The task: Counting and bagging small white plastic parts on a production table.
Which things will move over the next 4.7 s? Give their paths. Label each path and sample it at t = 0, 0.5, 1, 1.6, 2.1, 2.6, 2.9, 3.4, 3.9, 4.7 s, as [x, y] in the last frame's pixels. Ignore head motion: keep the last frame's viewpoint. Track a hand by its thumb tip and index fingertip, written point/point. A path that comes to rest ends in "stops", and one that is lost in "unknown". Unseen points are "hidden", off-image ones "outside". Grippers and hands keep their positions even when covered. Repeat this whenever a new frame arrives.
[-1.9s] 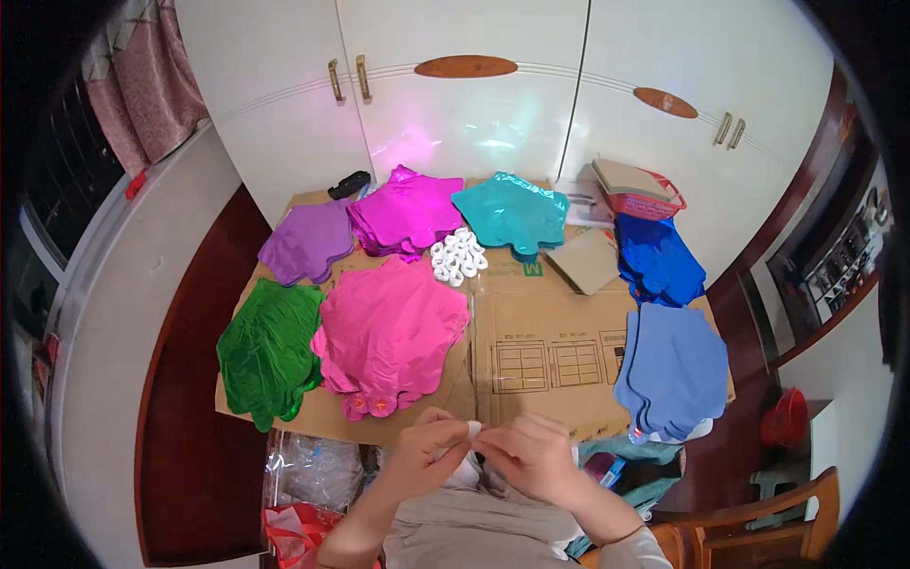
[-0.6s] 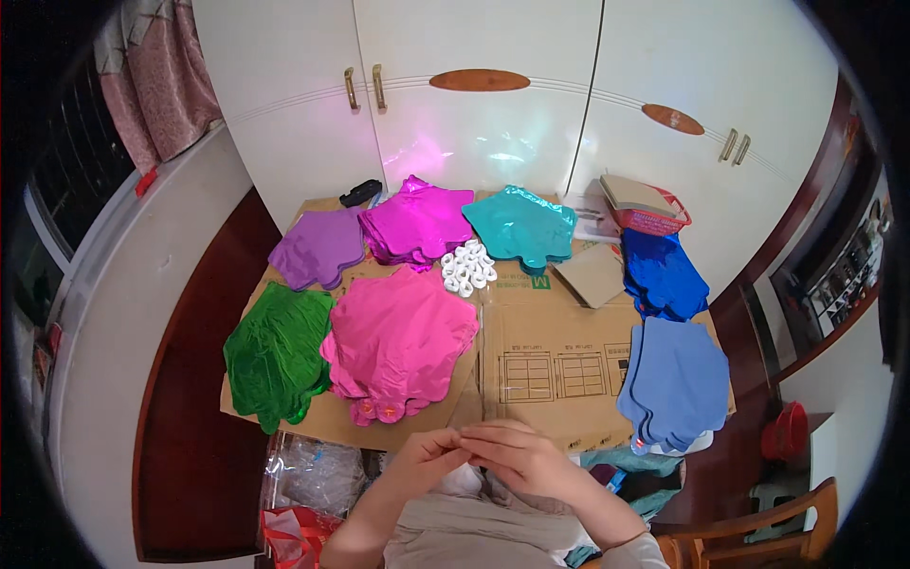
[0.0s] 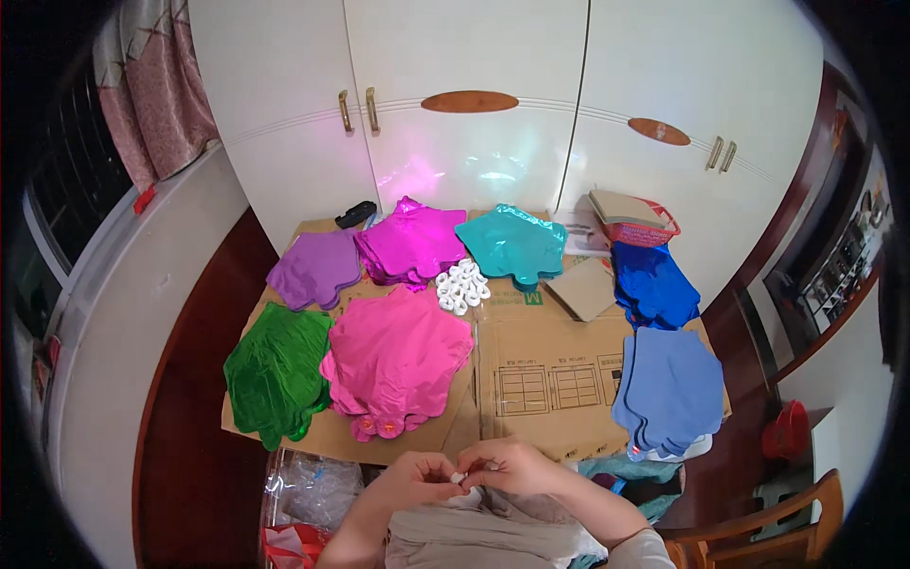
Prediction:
small white ribbon coil: [458, 478] [430, 447] [498, 285] stops
long thin white ribbon: hidden hidden hidden hidden [469, 507] [471, 493] [489, 500] [461, 481] [345, 498] [441, 487]
left hand: [456, 489]/[452, 475] [423, 453]/[411, 437] [353, 460]/[345, 457] [394, 513]/[392, 506] [458, 505]/[454, 501] [281, 486]/[277, 488] [343, 504]/[342, 501] [436, 472]/[440, 469] [191, 433]/[193, 441] [381, 489]/[383, 478]
right hand: [469, 480]/[463, 467] [444, 442]/[435, 432] [504, 286]/[506, 285] [490, 509]/[481, 502] [481, 501]/[481, 498] [718, 424]/[717, 427] [669, 478]/[671, 463] [448, 506]/[437, 498] [475, 518]/[470, 521] [546, 484]/[528, 495]

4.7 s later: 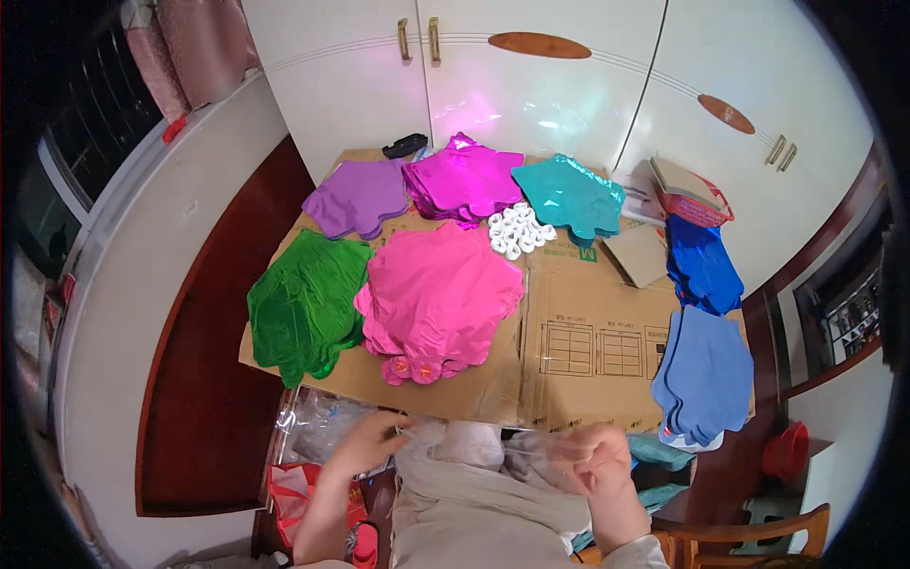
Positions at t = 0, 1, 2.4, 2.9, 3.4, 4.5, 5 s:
long thin white ribbon: [476, 444] [642, 439] [557, 429] [568, 426] [534, 451] [468, 460] [487, 476]
left hand: [405, 438]/[409, 426] [405, 441]/[394, 436] [417, 429]/[428, 428] [433, 433]/[438, 423] [447, 470]/[459, 463] [461, 461]/[467, 456] [478, 476]/[485, 470]

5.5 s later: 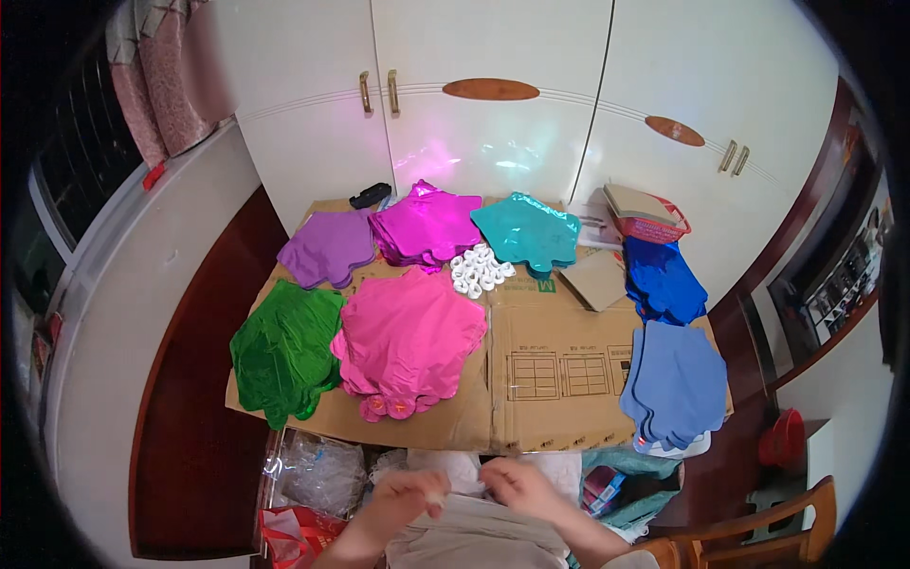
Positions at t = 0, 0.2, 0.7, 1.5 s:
long thin white ribbon: [455, 491] [457, 470] [447, 503] [433, 471]
left hand: [438, 499]/[446, 491] [446, 475]/[454, 468] [438, 503]/[448, 495] [429, 492]/[438, 483]
right hand: [489, 482]/[482, 481] [485, 502]/[477, 502] [476, 482]/[467, 479] [447, 507]/[441, 507]

